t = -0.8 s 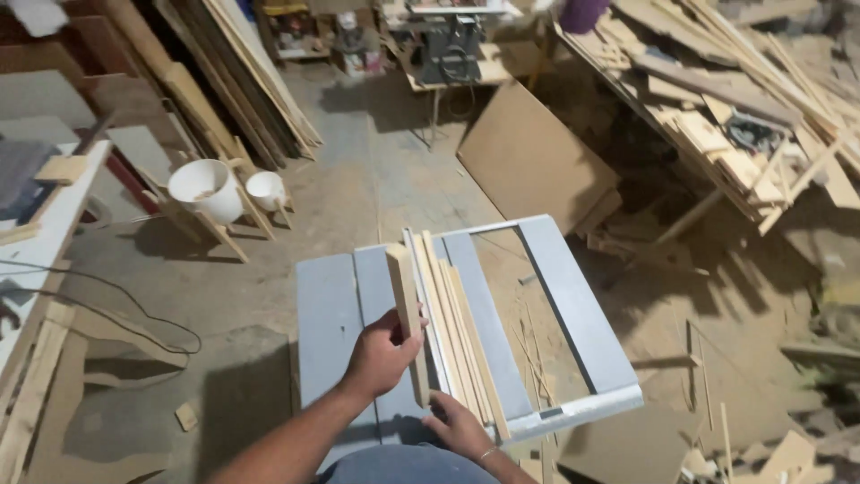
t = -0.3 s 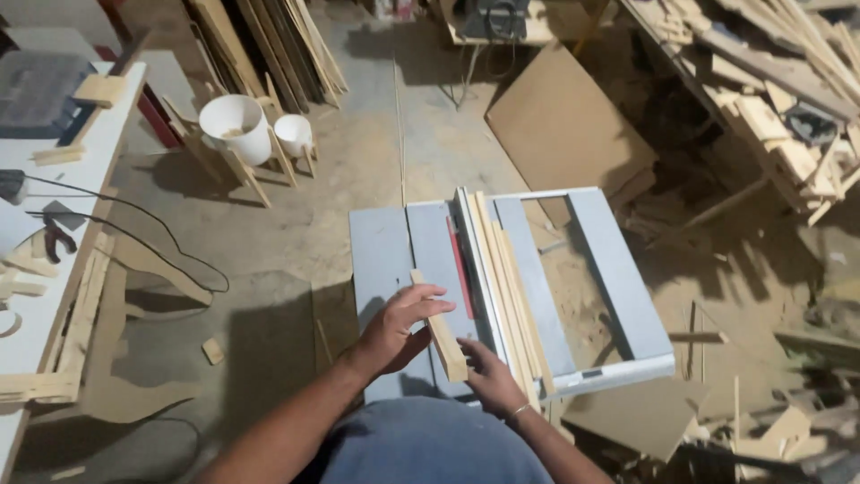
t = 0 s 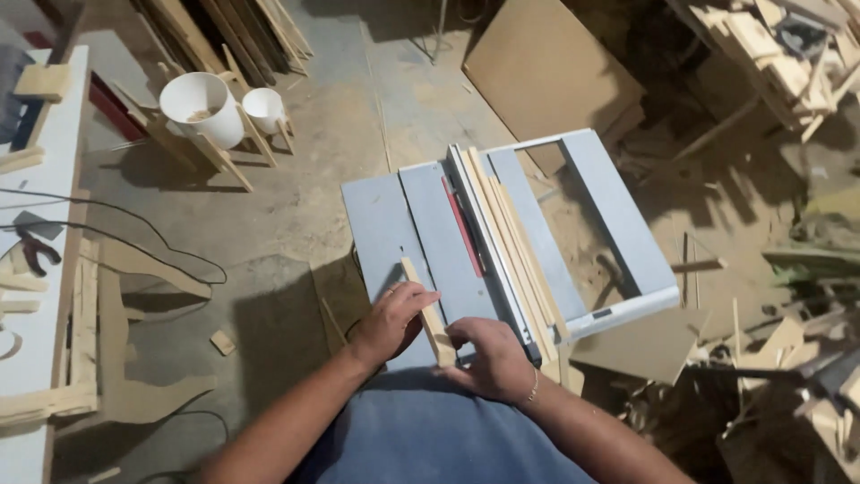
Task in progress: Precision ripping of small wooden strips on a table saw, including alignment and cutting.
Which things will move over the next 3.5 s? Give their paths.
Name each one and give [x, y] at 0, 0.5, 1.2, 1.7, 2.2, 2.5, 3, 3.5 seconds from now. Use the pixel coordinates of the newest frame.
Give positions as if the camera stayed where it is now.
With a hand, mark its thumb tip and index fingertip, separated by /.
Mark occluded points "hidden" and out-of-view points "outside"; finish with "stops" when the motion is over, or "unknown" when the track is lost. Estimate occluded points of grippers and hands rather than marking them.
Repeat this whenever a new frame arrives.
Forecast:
light wooden block: [429, 315] [417, 312] [416, 302] stops
left hand: [415, 309]/[440, 294] [413, 311]/[410, 297] [424, 312]/[403, 301] [421, 311]/[401, 302] [420, 313]/[400, 302] [424, 312]/[404, 300] [424, 315]/[404, 302] [430, 316]/[416, 307]
right hand: [436, 365]/[451, 333] [419, 357]/[438, 342] [427, 341]/[443, 330] [426, 338]/[441, 337] [426, 339]/[440, 340] [425, 340]/[430, 320] [423, 334]/[427, 315] [419, 340]/[436, 316]

